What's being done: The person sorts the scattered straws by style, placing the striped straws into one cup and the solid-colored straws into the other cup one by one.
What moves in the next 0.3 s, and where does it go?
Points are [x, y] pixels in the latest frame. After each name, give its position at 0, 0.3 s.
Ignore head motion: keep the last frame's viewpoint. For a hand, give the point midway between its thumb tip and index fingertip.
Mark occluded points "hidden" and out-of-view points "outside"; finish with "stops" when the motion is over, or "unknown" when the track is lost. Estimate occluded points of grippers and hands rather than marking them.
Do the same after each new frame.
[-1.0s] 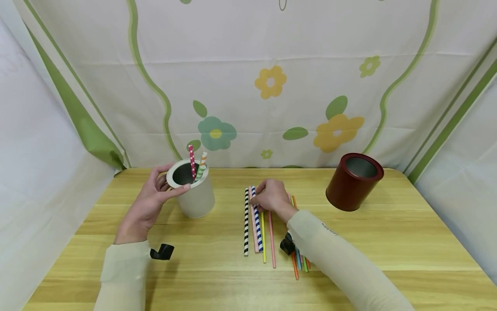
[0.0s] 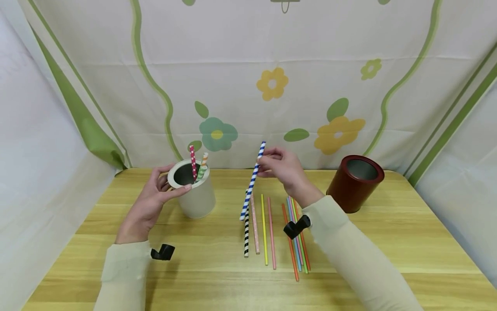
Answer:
blue and white striped straw: [252, 181] [251, 168]
right hand: [259, 158] [262, 147]

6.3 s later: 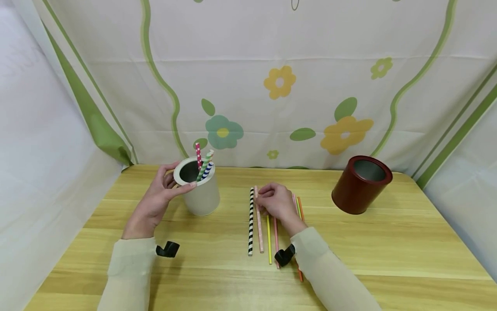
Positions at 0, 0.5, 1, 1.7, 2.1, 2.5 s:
pale pink patterned straw: [259, 219] [256, 219] [259, 218] [258, 215] [254, 207] [251, 199]
right hand: [257, 198] [256, 201] [255, 200] [256, 194] [258, 185] [257, 180]

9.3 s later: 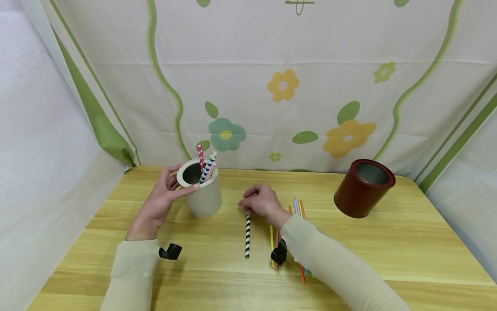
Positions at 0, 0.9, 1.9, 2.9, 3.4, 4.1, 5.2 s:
black and white striped straw: [248, 224] [249, 224] [248, 223] [248, 217] [251, 200] [257, 186] [255, 167]
right hand: [242, 202] [247, 206] [247, 203] [248, 195] [255, 180] [264, 166] [268, 152]

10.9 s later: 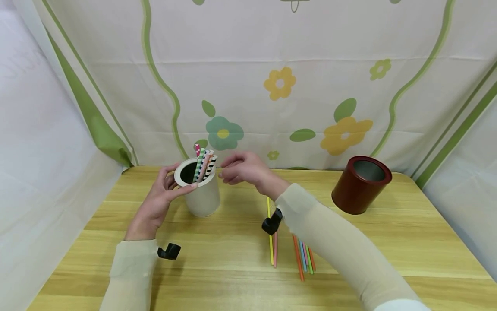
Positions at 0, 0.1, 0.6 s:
right hand: [221, 171] [228, 169] [293, 164]

